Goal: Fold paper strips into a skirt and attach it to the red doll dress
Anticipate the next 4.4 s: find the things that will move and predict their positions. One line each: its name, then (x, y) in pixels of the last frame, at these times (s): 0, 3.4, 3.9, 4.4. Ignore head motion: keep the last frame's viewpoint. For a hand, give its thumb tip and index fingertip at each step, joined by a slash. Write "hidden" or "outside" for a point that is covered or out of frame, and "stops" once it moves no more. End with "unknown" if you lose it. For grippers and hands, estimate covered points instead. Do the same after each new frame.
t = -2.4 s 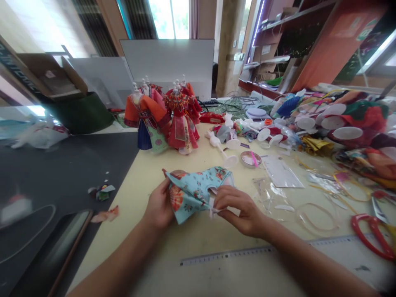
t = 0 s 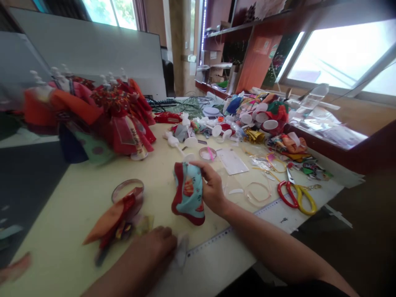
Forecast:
light blue floral doll garment: (189, 192) (255, 163) (283, 143) (283, 145)
right hand: (195, 175)/(190, 164) (257, 157)/(255, 159) (288, 141)/(293, 138) (293, 145)/(297, 139)

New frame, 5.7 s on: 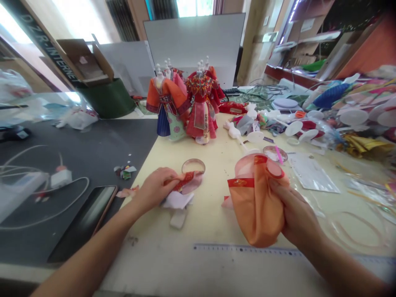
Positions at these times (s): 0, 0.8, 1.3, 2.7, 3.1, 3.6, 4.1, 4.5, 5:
orange skirt fabric with red trim: (257, 202) (243, 205) hidden (247, 194) (231, 218) (233, 219) (227, 212) (233, 226) (238, 216)
small orange doll top with red cuffs: (187, 181) (182, 179) (177, 177) (156, 182) stops
white paper piece: (178, 202) (178, 202) (181, 213) (157, 199) stops
right hand: (268, 179)/(256, 181) (244, 191)/(247, 205) unknown

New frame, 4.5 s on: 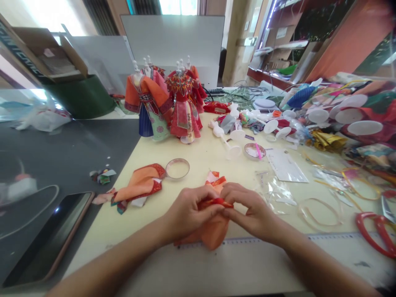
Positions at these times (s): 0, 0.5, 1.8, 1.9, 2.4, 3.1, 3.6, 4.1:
orange skirt fabric with red trim: (212, 221) (216, 211) (211, 174) (202, 174) (183, 204) (190, 194) stops
left hand: (221, 207)/(219, 208) (204, 192)/(198, 194) (170, 175)/(182, 170) (170, 188)/(183, 182) (175, 251)/(171, 280) (217, 205)/(224, 199) (224, 214)/(229, 202) (221, 212)/(228, 200)
right hand: (224, 211)/(225, 211) (246, 187)/(250, 187) (221, 78)/(219, 79) (188, 95)/(187, 88) (230, 184)/(227, 187) (243, 197)/(238, 198) (235, 189)/(233, 193) (248, 184)/(249, 190)

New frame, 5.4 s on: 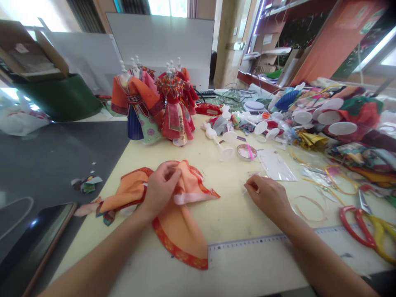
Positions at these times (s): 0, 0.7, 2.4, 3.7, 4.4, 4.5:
orange skirt fabric with red trim: (181, 213) (180, 199) hidden (181, 199) (177, 207) (176, 209)
left hand: (181, 170)/(178, 165) (206, 210)/(213, 213) unknown
right hand: (251, 183)/(251, 187) (232, 201)/(227, 203) (252, 198)/(253, 204) (234, 212)/(226, 199) (221, 150)/(210, 133) (213, 160)/(204, 145)

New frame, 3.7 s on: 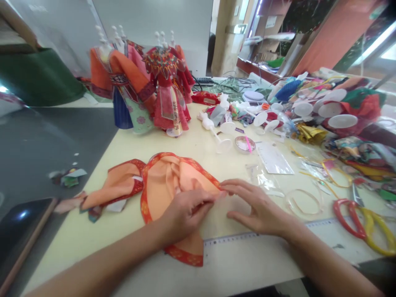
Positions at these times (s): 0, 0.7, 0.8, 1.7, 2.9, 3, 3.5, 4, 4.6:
orange skirt fabric with red trim: (174, 194) (169, 203) (169, 205) (173, 206) (174, 198) (175, 198) (181, 197) (182, 197) (165, 197)
left hand: (210, 205)/(217, 205) (174, 170)/(178, 171) (173, 173)/(177, 176) (163, 200)/(163, 206) (164, 199)/(160, 203) (162, 199)/(158, 201) (156, 229)/(163, 220) (154, 213)/(159, 215) (155, 260)/(171, 260)
right hand: (231, 207)/(223, 193) (219, 141)/(208, 121) (210, 152)/(200, 134) (198, 187)/(197, 189) (197, 237)/(198, 241) (201, 246)/(204, 251) (225, 243)/(225, 253) (227, 247)/(225, 256) (200, 176)/(198, 175)

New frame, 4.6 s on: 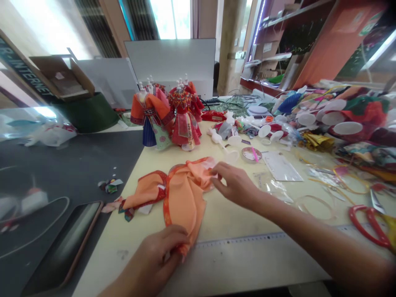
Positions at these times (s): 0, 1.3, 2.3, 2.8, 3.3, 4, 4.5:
orange skirt fabric with red trim: (186, 198) (191, 141) (209, 198) (212, 210) (209, 204) (205, 196) (205, 196)
left hand: (181, 247)/(193, 249) (167, 101)/(177, 104) (184, 176)/(187, 173) (191, 180)/(191, 185) (197, 210)/(188, 213) (201, 209)/(204, 213) (201, 209)/(203, 213)
right hand: (212, 181)/(211, 181) (236, 142)/(239, 149) (198, 280)/(187, 269) (222, 188)/(222, 191) (223, 182)/(222, 184) (209, 210)/(209, 214) (209, 211)/(210, 214)

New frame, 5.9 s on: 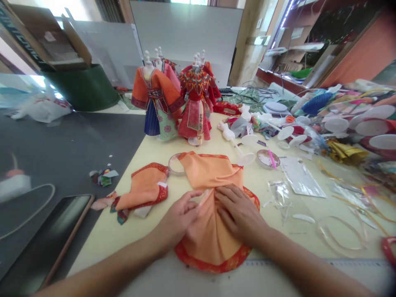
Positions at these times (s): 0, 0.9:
left hand: (202, 208)/(203, 194) (190, 199)/(195, 188)

